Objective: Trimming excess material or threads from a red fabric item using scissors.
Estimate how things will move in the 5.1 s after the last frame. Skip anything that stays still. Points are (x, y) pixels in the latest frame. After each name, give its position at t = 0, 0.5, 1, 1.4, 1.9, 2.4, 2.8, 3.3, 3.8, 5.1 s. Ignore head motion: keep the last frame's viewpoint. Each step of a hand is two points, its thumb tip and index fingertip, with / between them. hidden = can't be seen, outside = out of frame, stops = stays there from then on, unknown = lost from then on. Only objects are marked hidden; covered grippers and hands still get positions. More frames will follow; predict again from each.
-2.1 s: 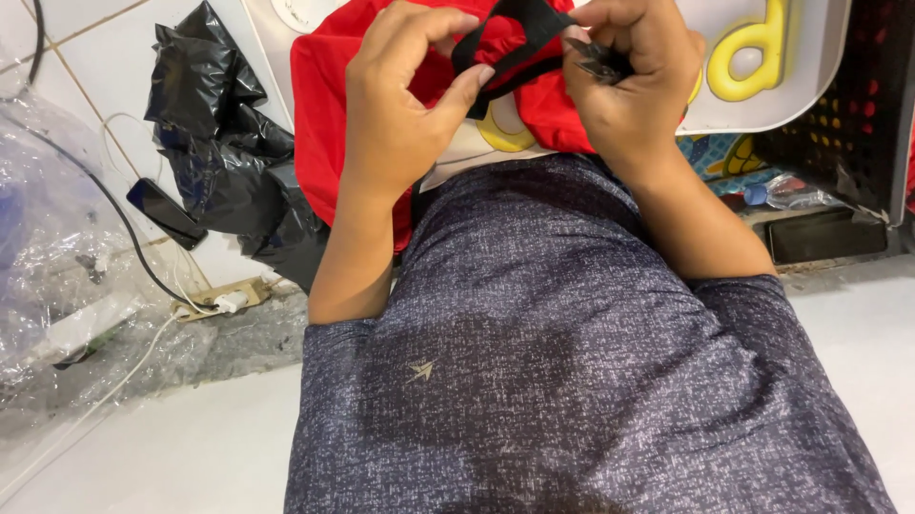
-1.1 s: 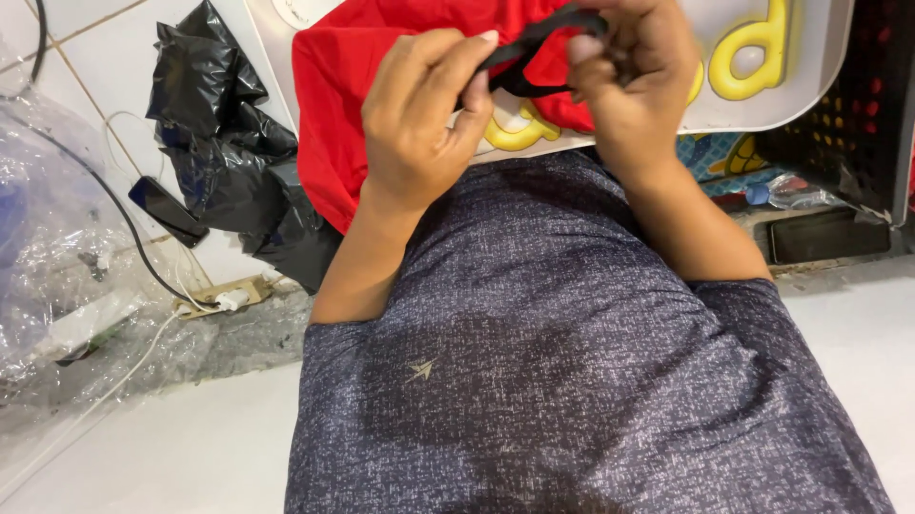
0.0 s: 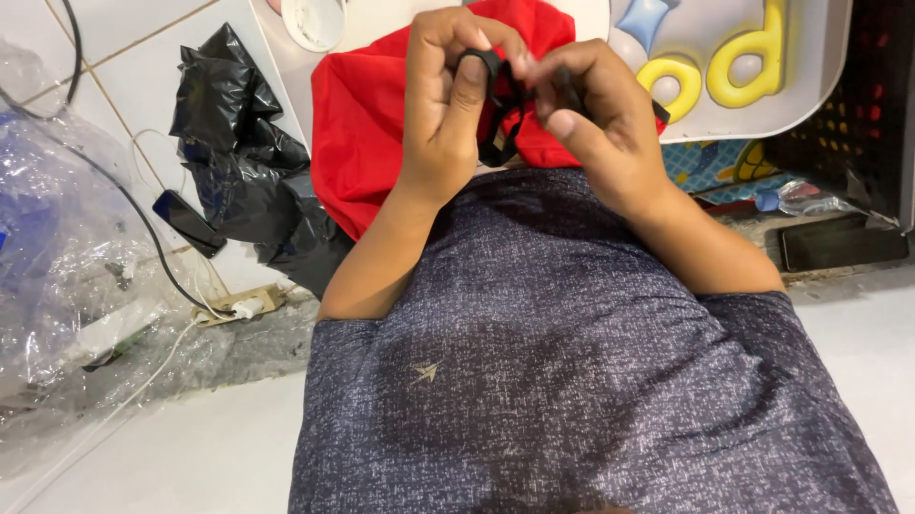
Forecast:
small black thread snips: (568, 93) (549, 111) (536, 107) (531, 114) (526, 104) (541, 89) (531, 106) (531, 110) (542, 101) (527, 112)
left hand: (486, 64)/(487, 44) (473, 55)/(482, 30) (488, 62)/(483, 39) (493, 69)/(475, 48) (494, 69)/(472, 52) (491, 74)/(469, 56) (491, 76)/(475, 70) (494, 73)/(476, 75) (503, 74)/(475, 75) (505, 82)/(481, 84)
right hand: (558, 115)/(543, 75) (538, 136)/(554, 78) (531, 138)/(539, 85) (522, 139)/(536, 88) (515, 128)/(527, 79) (536, 116)/(546, 71) (527, 130)/(542, 83) (528, 132)/(539, 91) (543, 129)/(545, 88) (535, 129)/(533, 107)

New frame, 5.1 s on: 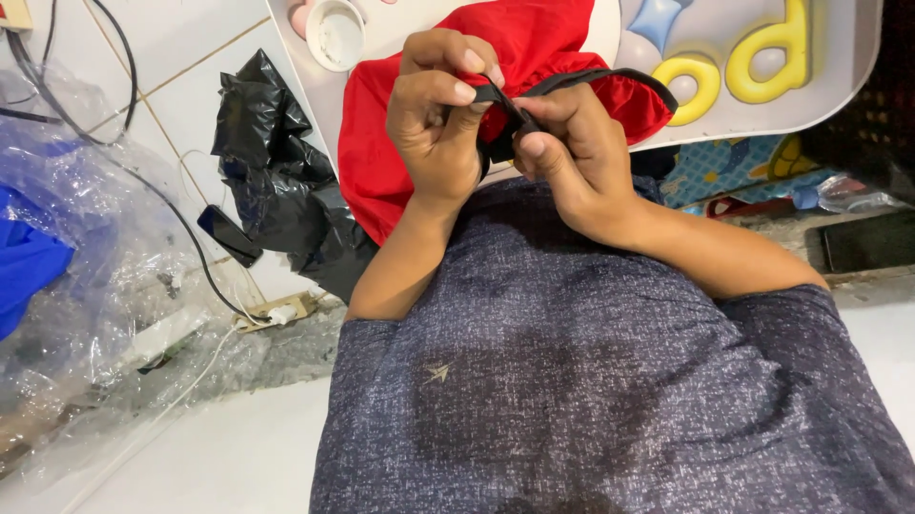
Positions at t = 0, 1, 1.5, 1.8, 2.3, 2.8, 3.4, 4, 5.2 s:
red fabric cover with black elastic trim: (400, 103) (402, 105) (395, 103) (388, 102) (390, 101) (389, 103) (386, 102) (385, 103) (376, 140)
small black thread snips: (523, 120) (522, 123) (537, 108) (539, 116) (528, 127) (533, 127) (535, 129) (531, 130) (567, 90)
left hand: (494, 94)/(468, 98) (491, 98)/(465, 102) (484, 93)/(458, 96) (477, 98)/(451, 104) (484, 101)/(461, 116) (486, 112)/(467, 120) (484, 113)/(465, 119) (484, 112)/(462, 120) (492, 100)/(455, 87)
right hand: (532, 136)/(530, 114) (528, 148)/(537, 121) (543, 132)/(549, 107) (539, 140)/(551, 106) (530, 148)/(539, 113) (530, 144)/(542, 113) (531, 147)/(544, 117) (534, 151)/(544, 118) (560, 116)/(571, 72)

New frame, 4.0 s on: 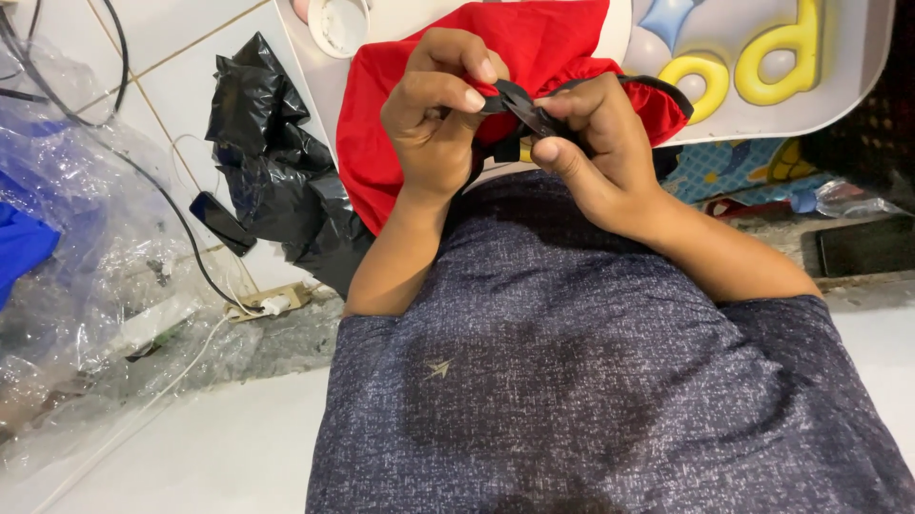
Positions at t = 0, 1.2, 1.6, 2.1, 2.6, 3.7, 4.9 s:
red fabric cover with black elastic trim: (393, 86) (381, 125) (384, 132) (383, 133) (381, 134) (378, 129) (398, 122)
small black thread snips: (540, 121) (572, 84) (559, 102) (556, 112) (554, 115) (572, 92) (592, 98)
left hand: (497, 100)/(473, 107) (504, 88)/(468, 72) (517, 105)/(490, 85) (516, 117)/(491, 95) (512, 116)/(487, 95) (511, 93)/(474, 80) (536, 88)/(509, 75)
right hand: (542, 143)/(554, 109) (570, 107)/(585, 61) (562, 121)/(576, 82) (552, 130)/(577, 94) (556, 140)/(579, 97) (571, 117)/(606, 77) (593, 121)/(615, 81)

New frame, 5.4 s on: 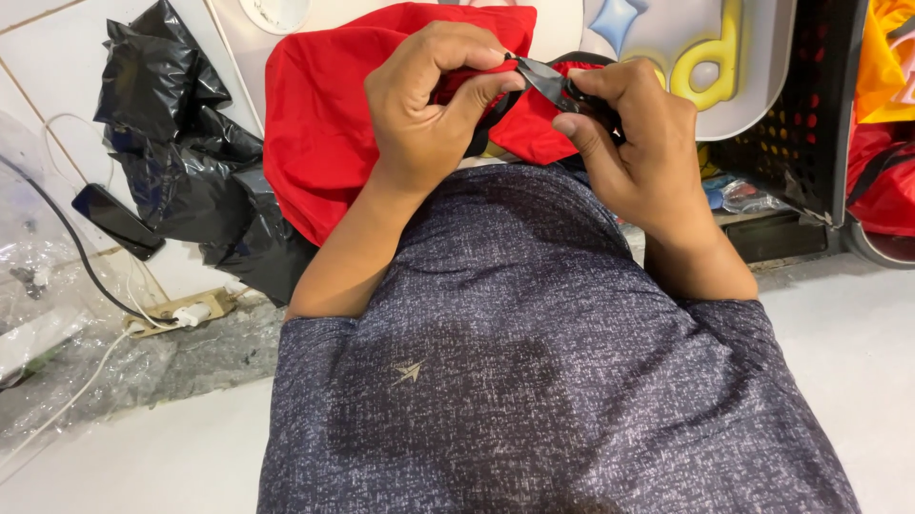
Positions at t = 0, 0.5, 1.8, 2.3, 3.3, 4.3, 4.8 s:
red fabric cover with black elastic trim: (365, 100) (359, 100) (368, 99) (376, 89) (522, 43) (600, 23) (578, 29)
small black thread snips: (569, 94) (578, 92) (566, 106) (623, 74) (796, 38) stops
pink-handled scissors: (906, 57) (906, 57) (906, 57) (906, 57) outside (852, 18) (759, 17)
left hand: (526, 79)/(498, 65) (520, 80)/(491, 66) (525, 95)/(499, 82) (528, 84)/(502, 64) outside outside outside
right hand: (562, 118)/(582, 84) (572, 117)/(591, 81) (552, 124)/(571, 91) (606, 94)/(631, 65) outside unknown

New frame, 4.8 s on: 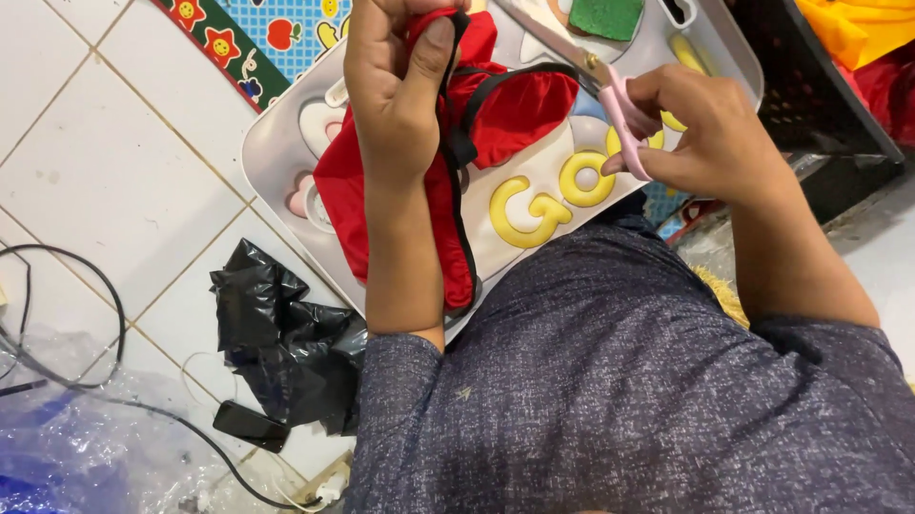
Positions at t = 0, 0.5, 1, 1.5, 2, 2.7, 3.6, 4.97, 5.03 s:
red fabric cover with black elastic trim: (436, 171) (442, 170) (435, 166) (432, 167) (441, 146) (455, 113) (428, 151) (407, 240) (410, 241)
pink-handled scissors: (603, 79) (595, 92) (587, 94) (586, 96) outside (863, 24) stops
left hand: (446, 27)/(442, 1) (460, 29)/(454, 9) (457, 29)/(450, 17) (444, 34)/(438, 19) (453, 36)/(452, 9) (530, 93)/(537, 74) (454, 143)/(455, 146) (311, 266)/(314, 255) (303, 277)/(310, 264)
right hand: (605, 165)/(635, 108) (617, 158)/(624, 115) (606, 162)/(611, 117) (600, 158)/(606, 122) outside (542, 128)/(573, 56) (477, 133)/(484, 117) (518, 147)/(493, 143) (524, 141)/(499, 139)

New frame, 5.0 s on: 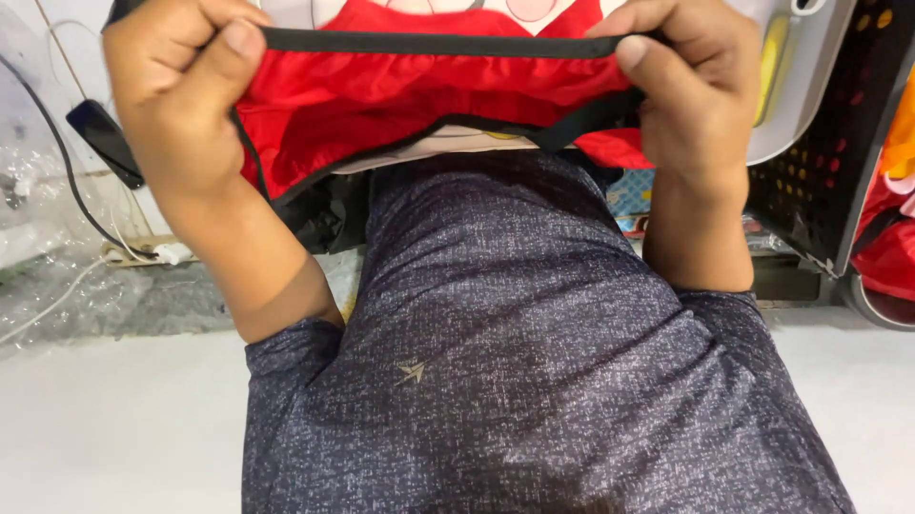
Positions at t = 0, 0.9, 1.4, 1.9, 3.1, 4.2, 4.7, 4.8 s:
red fabric cover with black elastic trim: (429, 86) (397, 75) (399, 50) (385, 47) (435, 18) (456, 17) (491, 40) (491, 36)
left hand: (251, 35)/(268, 21) (285, 25)/(264, 41) (288, 42)/(282, 91) (254, 64)/(263, 117) (468, 99)/(467, 80) (353, 54)/(345, 99) (439, 79)/(465, 28) (442, 79)/(460, 28)
right hand: (632, 55)/(609, 32) outside outside outside (491, 88)/(502, 71) outside/(705, 46) (571, 66)/(575, 57) (526, 79)/(552, 55)

